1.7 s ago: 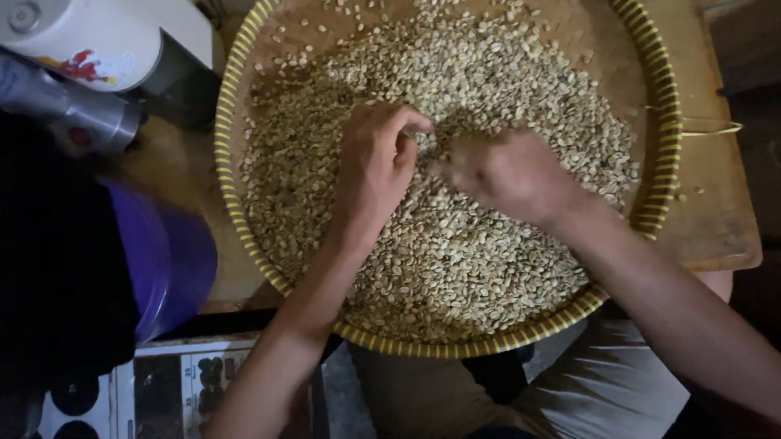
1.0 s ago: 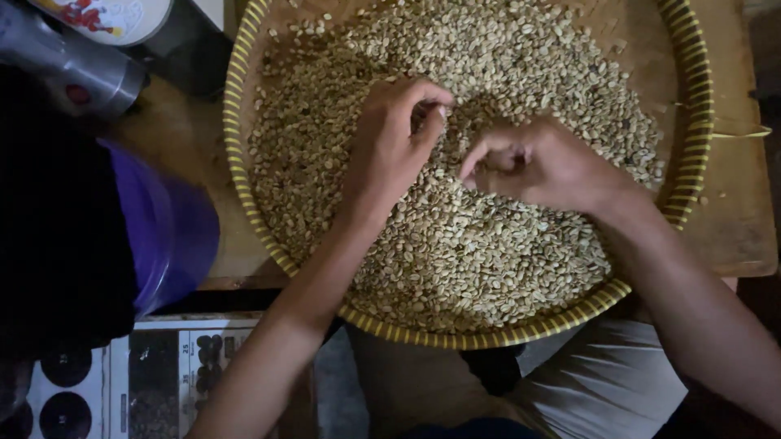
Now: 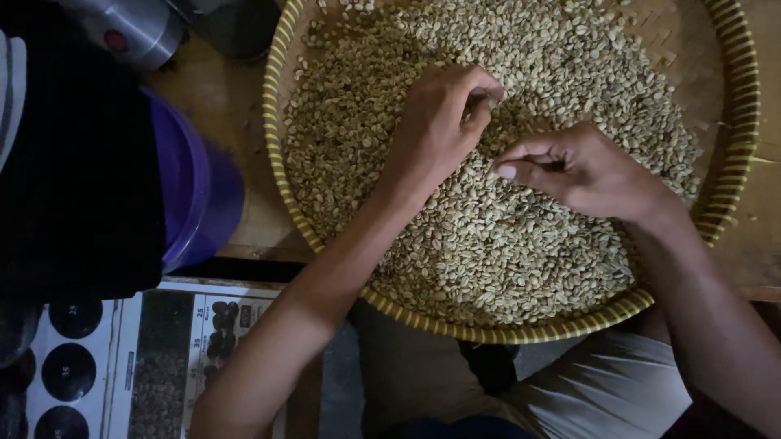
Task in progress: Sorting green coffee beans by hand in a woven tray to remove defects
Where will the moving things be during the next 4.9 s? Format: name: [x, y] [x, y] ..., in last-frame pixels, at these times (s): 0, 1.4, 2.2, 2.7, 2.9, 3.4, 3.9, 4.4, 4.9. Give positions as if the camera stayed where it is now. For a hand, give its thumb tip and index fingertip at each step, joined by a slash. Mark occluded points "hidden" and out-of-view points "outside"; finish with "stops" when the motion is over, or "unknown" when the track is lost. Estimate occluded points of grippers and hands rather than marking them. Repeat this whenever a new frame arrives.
left hand: [493, 102]/[496, 95] [523, 173]/[517, 159] [530, 151]/[528, 145] [512, 122]/[515, 121] [516, 159]/[536, 159] [531, 131]/[529, 135] [507, 125]/[523, 121] [506, 115]/[513, 108] [496, 117]/[509, 109]
right hand: [505, 179]/[494, 173] [776, 156]/[762, 168] [636, 203]/[631, 182] [544, 122]/[542, 119] [635, 85]/[621, 115] [640, 93]/[598, 85] [551, 173]/[546, 153] [549, 174]/[547, 157] [536, 202]/[532, 172]

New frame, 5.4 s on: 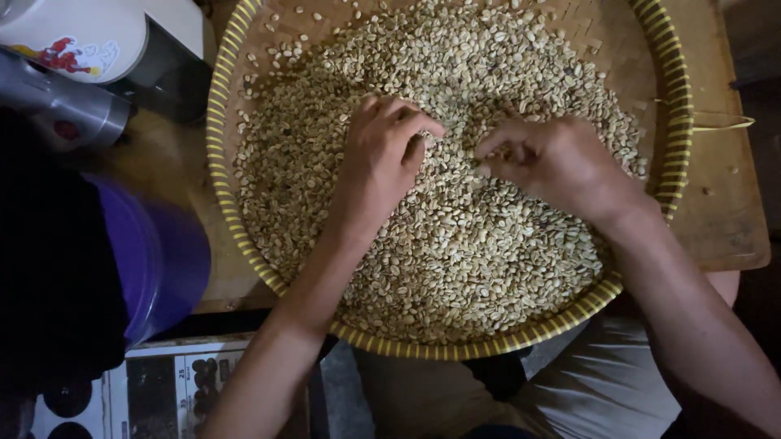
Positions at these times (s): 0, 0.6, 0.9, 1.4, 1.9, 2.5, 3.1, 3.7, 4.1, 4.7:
left hand: [427, 139]/[430, 131] [426, 139]/[426, 127] [422, 139]/[425, 129] [453, 178]/[448, 191] [426, 149]/[434, 149] [408, 133]/[423, 125] [410, 137]/[435, 130] [454, 155]/[468, 142] [431, 137]/[451, 132] [439, 139]/[456, 142]
right hand: [480, 169]/[479, 156] [444, 231]/[440, 209] [487, 145]/[472, 139] [565, 101]/[562, 80] [484, 131]/[499, 133] [549, 58]/[540, 34] [524, 92]/[504, 62] [501, 151]/[493, 131] [533, 121]/[509, 125] [505, 131]/[500, 120]

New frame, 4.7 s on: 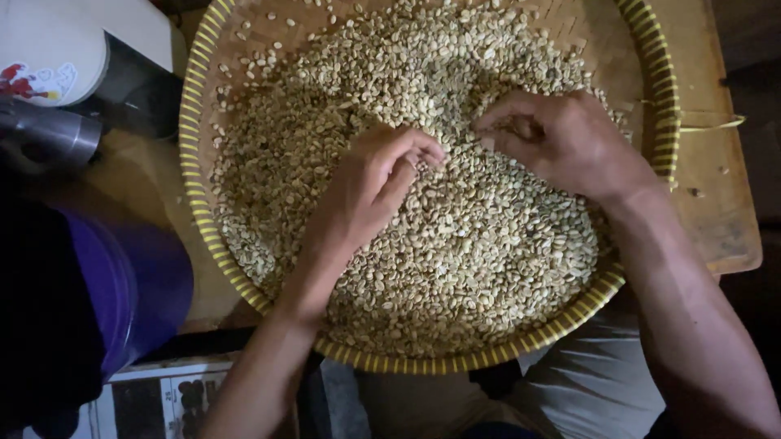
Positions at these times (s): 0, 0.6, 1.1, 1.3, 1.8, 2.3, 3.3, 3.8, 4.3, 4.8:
left hand: [416, 155]/[433, 157] [433, 173]/[439, 165] [416, 158]/[432, 152] [425, 167]/[436, 152] [404, 145]/[417, 127] [432, 178]/[437, 158] [438, 148]/[432, 127] [459, 207]/[471, 191] [415, 153]/[420, 131] [400, 144]/[399, 137]
right hand: [484, 144]/[479, 132] [474, 241]/[450, 227] [529, 114]/[516, 138] [519, 115]/[502, 122] [601, 45]/[603, 72] [481, 140]/[477, 155] [458, 162]/[443, 170] [502, 95]/[530, 138] [512, 102]/[493, 118] [440, 140]/[428, 145]

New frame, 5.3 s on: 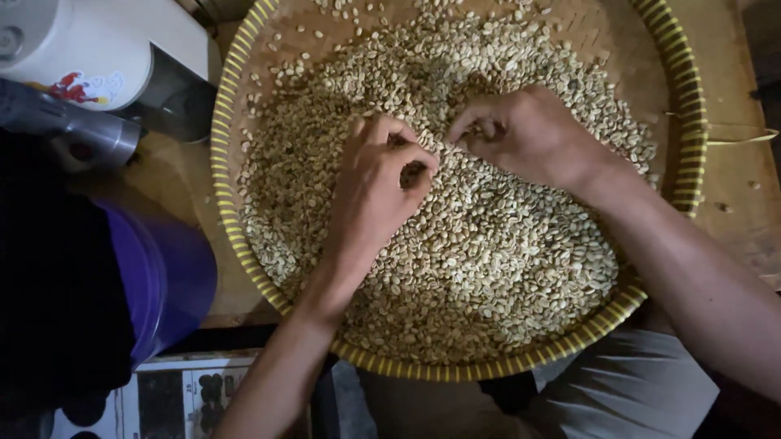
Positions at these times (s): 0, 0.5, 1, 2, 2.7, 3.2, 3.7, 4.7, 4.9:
left hand: [433, 171]/[426, 163] [433, 181]/[430, 163] [435, 172]/[423, 165] [428, 153]/[420, 147] [441, 190]/[433, 178] [404, 241]/[403, 229] [422, 254]/[421, 236] [435, 257]/[434, 242] [437, 255]/[434, 243]
right hand: [467, 155]/[446, 145] [464, 158]/[451, 148] [465, 154]/[449, 148] [474, 118]/[471, 149] [455, 153]/[498, 172] [439, 190]/[472, 198] [432, 162]/[446, 167] [447, 182]/[490, 191] [446, 180]/[489, 191]

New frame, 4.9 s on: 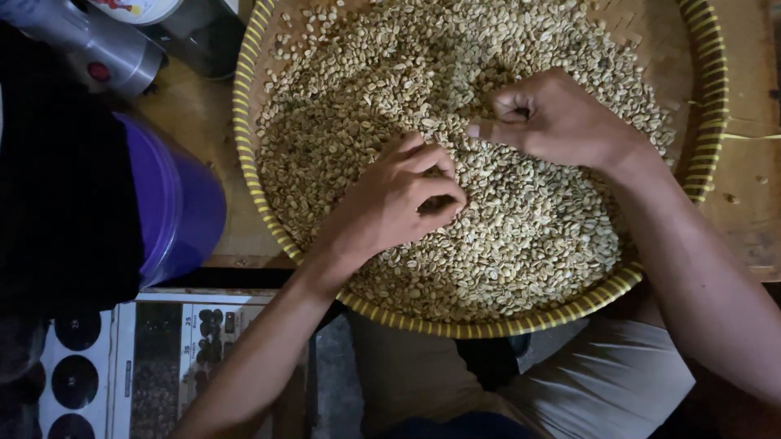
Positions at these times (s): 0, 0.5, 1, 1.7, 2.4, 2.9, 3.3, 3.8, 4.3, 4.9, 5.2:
handful of defective coffee beans: hidden hidden hidden hidden hidden [609, 38] [646, 13] outside hidden hidden hidden
left hand: [460, 209]/[458, 196] [491, 102]/[481, 84] [500, 120]/[490, 91] [459, 80]/[464, 112] [489, 146]/[500, 158] [480, 101]/[495, 109] [498, 133]/[506, 133] [508, 118]/[517, 118] [528, 133]/[520, 139] [531, 165]/[531, 159] [528, 165]/[528, 159]
right hand: [478, 134]/[520, 150] [507, 85]/[502, 123] [506, 119]/[519, 148] [545, 31]/[538, 56] outside/[618, 43] outside outside outside outside outside outside

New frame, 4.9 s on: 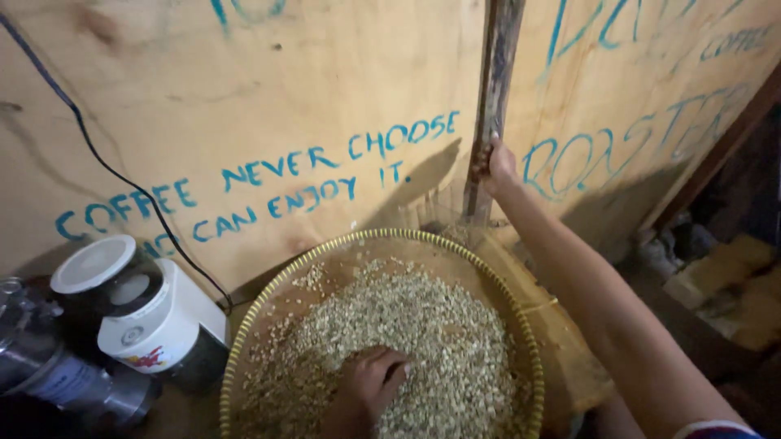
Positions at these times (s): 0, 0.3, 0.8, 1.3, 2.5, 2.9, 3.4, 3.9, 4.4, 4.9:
left hand: [407, 367]/[409, 364] [406, 368]/[408, 364] [406, 366]/[407, 364] [405, 367]/[403, 368] [351, 340]/[362, 329] [352, 343]/[365, 331] [356, 339]/[369, 326] [374, 347]/[381, 337] [373, 348]/[381, 341] [415, 393]/[406, 361]
right hand: [491, 139]/[491, 152] [488, 132]/[482, 152] [488, 133]/[464, 151] [479, 135]/[447, 153] [392, 431]/[368, 379] [401, 332]/[391, 330] [412, 337]/[401, 332] [425, 318]/[411, 312] [417, 336]/[397, 332] [423, 380]/[408, 342]

